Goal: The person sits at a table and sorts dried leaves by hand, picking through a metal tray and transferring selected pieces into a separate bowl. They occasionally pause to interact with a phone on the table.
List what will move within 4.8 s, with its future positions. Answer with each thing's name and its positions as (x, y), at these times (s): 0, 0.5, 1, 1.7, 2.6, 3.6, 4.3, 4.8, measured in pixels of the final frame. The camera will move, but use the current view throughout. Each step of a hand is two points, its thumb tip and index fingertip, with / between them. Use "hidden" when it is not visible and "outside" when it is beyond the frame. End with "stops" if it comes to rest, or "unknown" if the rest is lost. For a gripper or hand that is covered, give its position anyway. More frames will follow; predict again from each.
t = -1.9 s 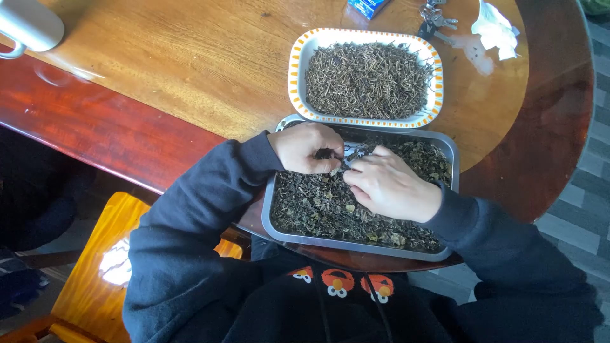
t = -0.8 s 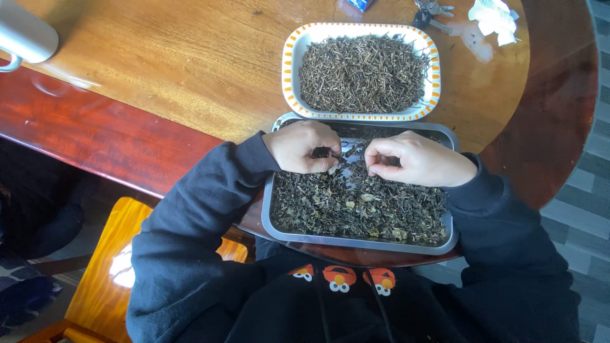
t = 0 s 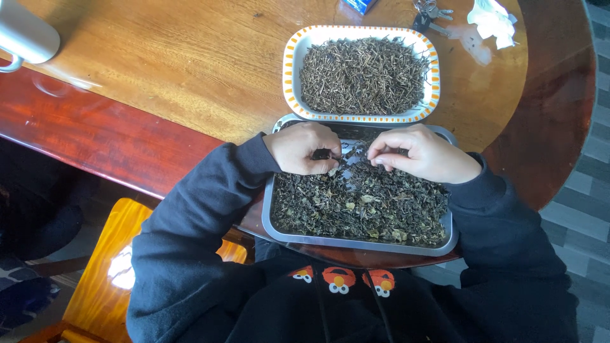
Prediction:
left hand: (339, 163)/(339, 160) (338, 165)/(337, 161) (337, 169)/(334, 163) (338, 168)/(335, 162) (352, 165)/(349, 158) stops
right hand: (376, 159)/(372, 163) (401, 108)/(395, 104) (423, 130)/(415, 114) (426, 196)/(397, 151) (417, 167)/(401, 141) (406, 154)/(406, 156) (401, 155)/(399, 156) (402, 146)/(392, 151)

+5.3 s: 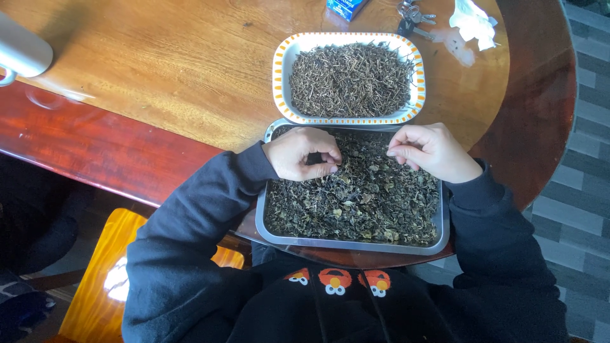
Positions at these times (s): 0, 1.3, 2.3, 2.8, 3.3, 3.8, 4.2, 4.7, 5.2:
left hand: (340, 169)/(340, 164) (341, 168)/(341, 164) (342, 168)/(341, 164) (338, 167)/(340, 163) (339, 166)/(341, 163) (350, 171)/(349, 172) (347, 177)/(347, 174) (375, 285)/(364, 273) outside
right hand: (391, 150)/(394, 155) (408, 168)/(408, 158) (424, 110)/(422, 96) (421, 201)/(419, 196) (416, 195)/(423, 192) (406, 198)/(412, 197) (396, 202)/(395, 201) (406, 192)/(406, 195) (403, 192)/(402, 194)

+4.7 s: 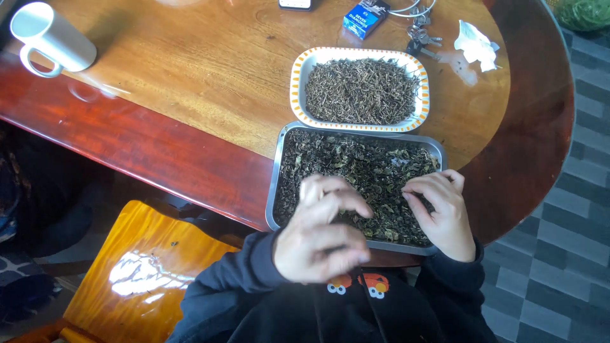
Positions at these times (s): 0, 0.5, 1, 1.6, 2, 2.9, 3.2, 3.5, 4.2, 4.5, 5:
left hand: (370, 257)/(361, 250) outside/(340, 338) (355, 332)/(400, 342) (330, 282)/(346, 262) (342, 258)/(343, 247) (303, 221)/(302, 194) (301, 224)/(302, 179) (318, 220)/(317, 172) (357, 213)/(371, 195) (317, 194)/(325, 182) (328, 203)/(327, 199)
right hand: (405, 191)/(404, 194) (402, 190)/(401, 192) (406, 187)/(407, 190) (406, 190)/(408, 190) (413, 187)/(407, 183) (406, 161)/(395, 144) (384, 219)/(360, 167) (374, 230)/(343, 173) (376, 194)/(357, 168) (391, 172)/(374, 148) (362, 234)/(331, 204)

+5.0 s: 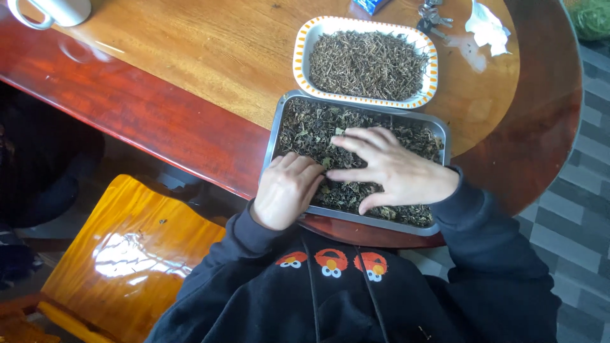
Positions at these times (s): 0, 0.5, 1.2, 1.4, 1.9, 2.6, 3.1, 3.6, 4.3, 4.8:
left hand: (324, 175)/(322, 171) (329, 188)/(328, 179) (330, 191)/(328, 184) (330, 191)/(329, 182) (330, 193)/(328, 184) (330, 192)/(328, 183) (340, 178)/(333, 167) (365, 135)/(362, 134) (367, 70)/(356, 75) (369, 99)/(363, 106)
right hand: (356, 209)/(327, 175) (372, 168)/(358, 168) (375, 156)/(366, 150) (363, 150)/(357, 151) (365, 151)/(358, 151) (365, 151)/(366, 151) (361, 157)/(363, 157) (372, 140)/(373, 138) (384, 152)/(377, 151) (390, 167)/(397, 167)

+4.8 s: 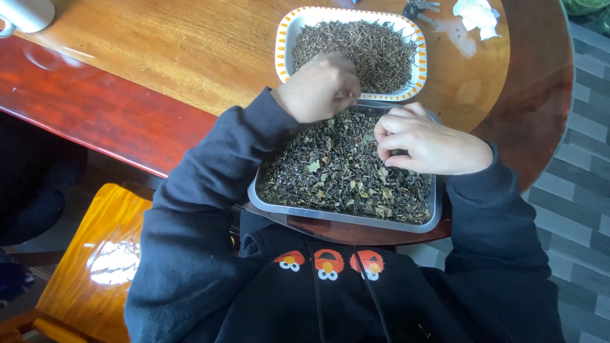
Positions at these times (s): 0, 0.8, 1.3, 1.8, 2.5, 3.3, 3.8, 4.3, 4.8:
left hand: (358, 98)/(353, 105) (359, 112)/(359, 113) (320, 122)/(313, 111) (305, 135)/(318, 110) (324, 129)/(328, 122) (293, 160)/(296, 128) (299, 161)/(317, 145) (348, 133)/(353, 135) (341, 164)/(343, 153)
right hand: (384, 166)/(392, 166) (370, 119)/(373, 112) (372, 125)/(371, 121) (367, 138)/(363, 131) (369, 134)/(364, 129) (360, 173)/(331, 157) (377, 152)/(359, 143) (387, 153)/(369, 136) (392, 161)/(377, 158)

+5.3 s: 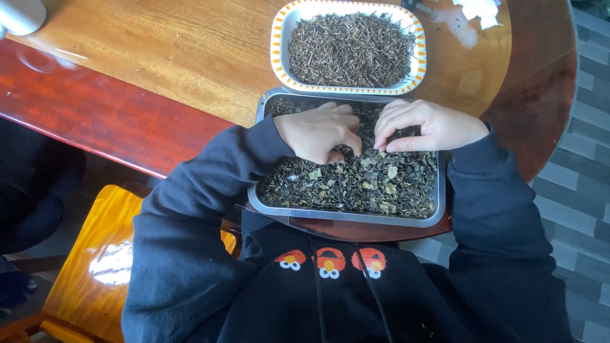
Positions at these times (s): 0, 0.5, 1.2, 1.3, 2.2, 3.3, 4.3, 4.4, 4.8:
left hand: (342, 158)/(352, 158) (355, 175)/(356, 154) (349, 141)/(350, 140) (350, 141)/(352, 141) (341, 154)/(342, 150) (340, 143)/(339, 145) (360, 138)/(364, 139) (360, 139)/(364, 140) (339, 157)/(360, 151)
right hand: (385, 152)/(379, 151) (383, 149)/(379, 149) (358, 144)/(366, 140) (355, 143)/(362, 143) (362, 141)/(366, 141) (360, 144)/(366, 143) (351, 150)/(372, 149) (353, 149)/(373, 149) (354, 147)/(364, 148)

